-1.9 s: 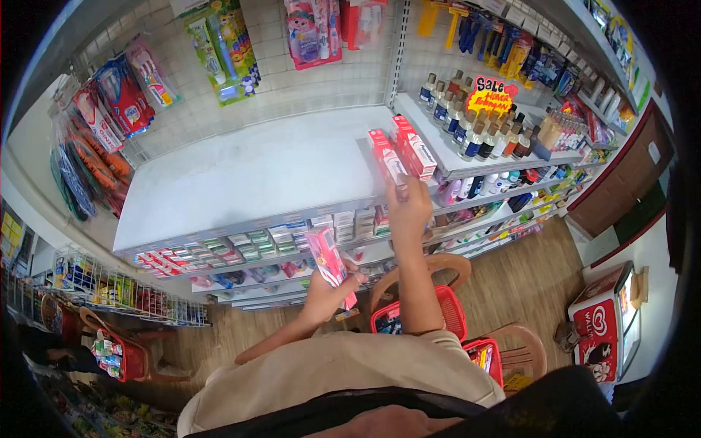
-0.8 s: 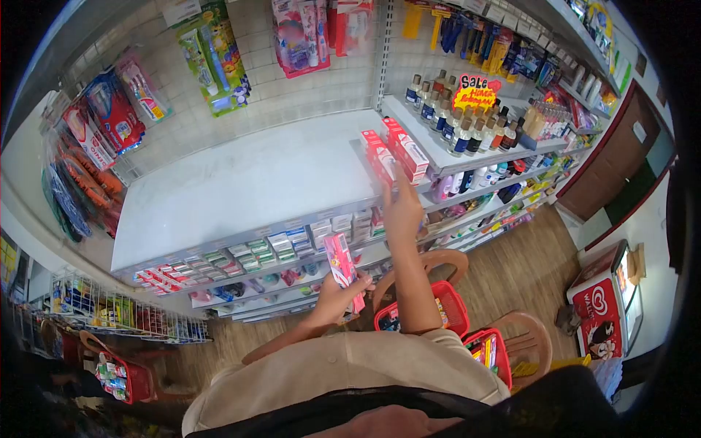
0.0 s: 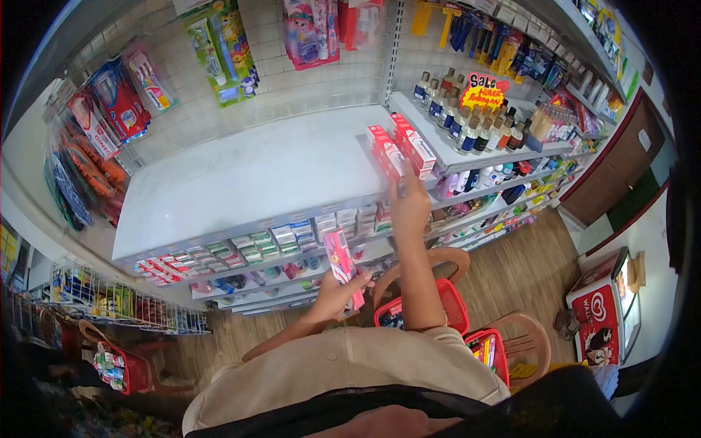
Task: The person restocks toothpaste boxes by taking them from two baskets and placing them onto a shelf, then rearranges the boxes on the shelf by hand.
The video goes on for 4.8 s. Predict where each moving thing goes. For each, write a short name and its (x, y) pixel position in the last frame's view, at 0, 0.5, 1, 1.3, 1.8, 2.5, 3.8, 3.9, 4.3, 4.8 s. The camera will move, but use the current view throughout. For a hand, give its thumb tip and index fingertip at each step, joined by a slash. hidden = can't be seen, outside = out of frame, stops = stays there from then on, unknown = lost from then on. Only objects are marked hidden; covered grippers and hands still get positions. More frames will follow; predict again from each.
pink toothpaste box: (343, 266) (344, 266) (363, 266) (377, 253) (373, 243) (365, 160) (367, 143) stops
left hand: (366, 272)/(363, 264) (365, 270)/(362, 260) (364, 266)/(367, 256) (361, 278)/(366, 261) (368, 272)/(376, 253) (359, 208)/(342, 180) (384, 179)/(372, 152) (402, 179)/(390, 136) (400, 183)/(397, 142) (404, 183)/(397, 143)
right hand: (396, 177)/(409, 159) (395, 179)/(412, 159) (383, 239)/(381, 218) (403, 230)/(400, 214) (388, 219)/(390, 198) (369, 179)/(373, 171) (431, 174)/(446, 161) (433, 173)/(444, 154) (426, 178)/(431, 148) (421, 178)/(428, 149)

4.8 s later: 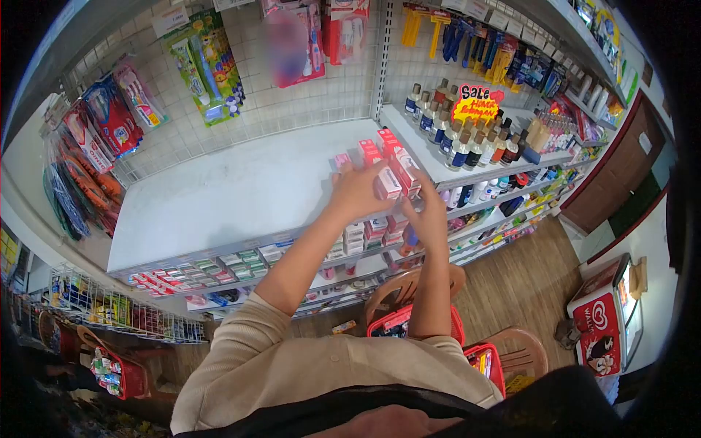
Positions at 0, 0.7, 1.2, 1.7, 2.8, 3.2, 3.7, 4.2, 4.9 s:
pink toothpaste box: (344, 163) (344, 163) (344, 163) (357, 185) (358, 177) stops
left hand: (390, 202)/(383, 161) (393, 203)/(384, 163) (390, 204)/(384, 163) (370, 205)/(353, 143) (355, 259)/(353, 254) (356, 303)/(356, 298) (346, 313)/(346, 308) (337, 330)/(336, 328) (366, 381)/(363, 367)
right hand: (407, 198)/(414, 168) (405, 198)/(415, 167) (405, 197)/(416, 167) (406, 197)/(417, 167) (367, 207)/(377, 195) (363, 201)/(373, 195) (365, 203)/(375, 197) (370, 204)/(381, 202) (441, 370)/(442, 369)

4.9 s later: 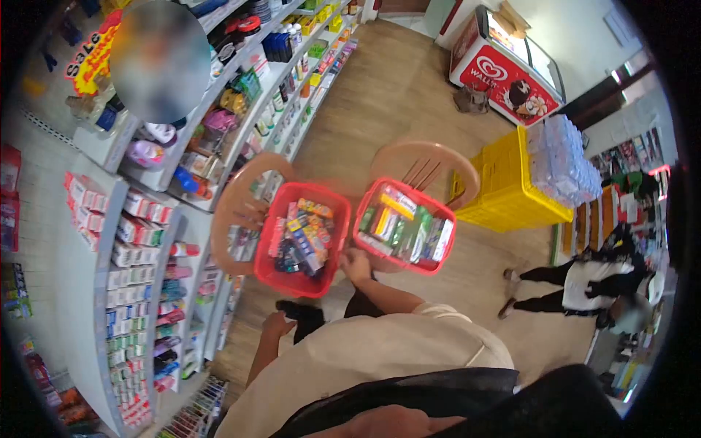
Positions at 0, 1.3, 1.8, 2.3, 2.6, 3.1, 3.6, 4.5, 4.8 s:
red and white toothpaste box: hidden (448, 229) (441, 231) (432, 230) (441, 237) (437, 232) (424, 218) (193, 270) (171, 319)
blue and white Pepsodent box: hidden hidden (431, 230) (416, 241) (385, 237) (398, 236) (390, 236) (232, 340) (209, 349)
blue and white Pepsodent box: hidden hidden hidden hidden (400, 239) (389, 241) (376, 243) (233, 353) (208, 359)
left hand: (298, 318)/(286, 307) (403, 259)/(395, 253) (419, 248)/(413, 246) (420, 228)/(414, 230) (390, 221)/(387, 225) (403, 240)/(392, 238) (394, 245)/(383, 234) (234, 342)/(233, 335) (207, 353)/(212, 344)
right hand: (344, 253)/(346, 249) (428, 230)/(445, 229) (422, 234)/(440, 240) (426, 231)/(434, 237) (438, 232)/(441, 233) (436, 231)/(435, 227) (422, 213)/(419, 200) (218, 278)/(205, 260) (170, 309)/(153, 265)

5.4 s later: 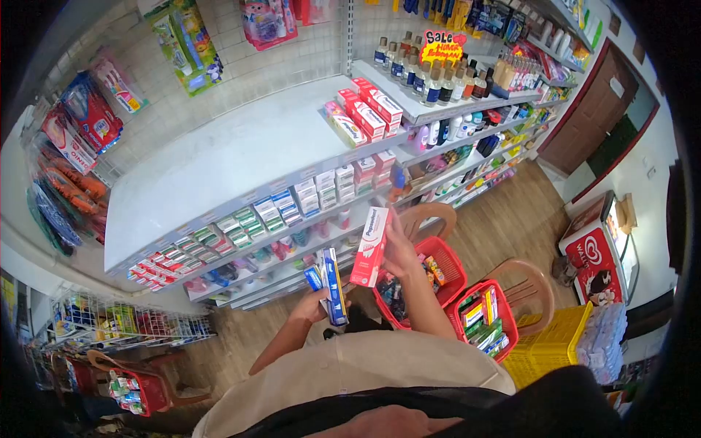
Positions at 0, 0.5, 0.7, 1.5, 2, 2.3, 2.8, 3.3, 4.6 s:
red and white toothpaste box: (371, 246) (403, 199) (400, 178) (375, 160) (371, 159) (370, 159) stops
blue and white Pepsodent box: (333, 286) (344, 241) (344, 241) (332, 254) (331, 256) (332, 257) (333, 256) (355, 253) (355, 180)
blue and white Pepsodent box: (317, 286) (328, 241) (328, 244) (318, 261) (317, 262) (319, 263) (320, 267) (335, 258) (301, 244)
left hand: (327, 287)/(338, 281) (339, 242)/(351, 233) (336, 242)/(350, 233) (327, 253)/(338, 248) (326, 256)/(336, 253) (328, 256)/(338, 254) (330, 256)/(338, 256) (355, 262)/(349, 254) (283, 213)/(320, 213)
right hand: (390, 221)/(388, 202) (418, 213)/(423, 196) (415, 199)/(426, 187) (366, 167)/(379, 157) (363, 168)/(378, 154) (360, 165)/(375, 151) (359, 166)/(373, 151) (353, 240)/(347, 223) (391, 198)/(388, 175)

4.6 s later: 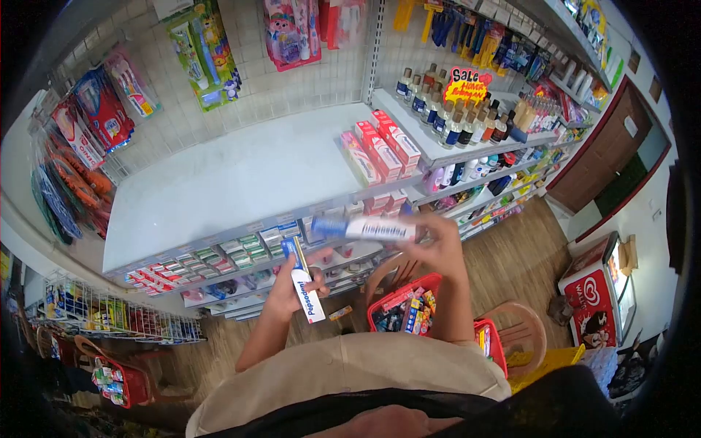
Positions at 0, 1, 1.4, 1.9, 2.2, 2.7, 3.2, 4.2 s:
blue and white Pepsodent box: (365, 228) (356, 150) (377, 138) stops
blue and white Pepsodent box: (303, 280) (315, 289) (316, 290) (321, 290) (330, 277) (342, 265) (353, 282) (346, 192)
left hand: (288, 247)/(326, 251) (319, 267)/(337, 265) (321, 269)/(338, 266) (326, 269)/(341, 266) (312, 242)/(343, 246) (327, 230)/(351, 237) (362, 246)/(384, 255) (359, 199)/(343, 179)
right hand: (399, 249)/(399, 225) (364, 170)/(373, 160) (385, 158)/(394, 150) (387, 156)/(397, 148) (388, 162)/(398, 153) (376, 240)/(371, 216) (390, 261)/(378, 238) (359, 227)/(368, 202)

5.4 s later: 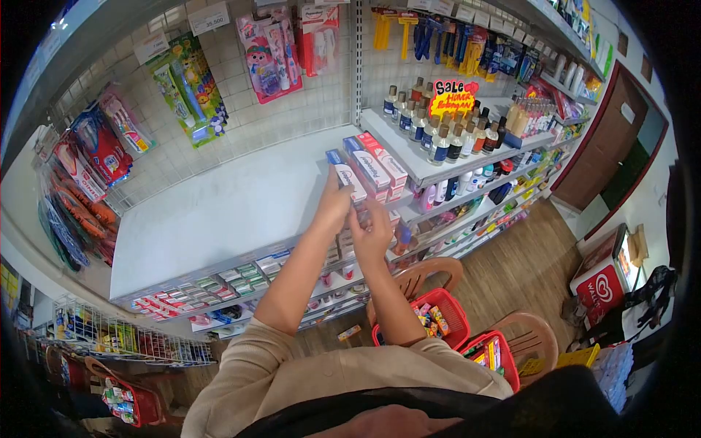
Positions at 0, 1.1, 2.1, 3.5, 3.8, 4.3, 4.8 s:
small white toothpaste box: hidden hidden hidden (512, 388) (493, 396) (444, 399) (447, 392)
left hand: (351, 183)/(336, 162) (363, 214)/(340, 183) (402, 253)/(385, 232) (467, 411)/(462, 401) (490, 403)/(490, 389) (445, 407)/(438, 401) (454, 398)/(444, 400)
right hand: (354, 208)/(366, 201) (387, 314)/(390, 311) (449, 417)/(451, 416) (498, 391)/(505, 387) (499, 391)/(502, 387) (499, 397)/(499, 386) (460, 379)/(461, 381)

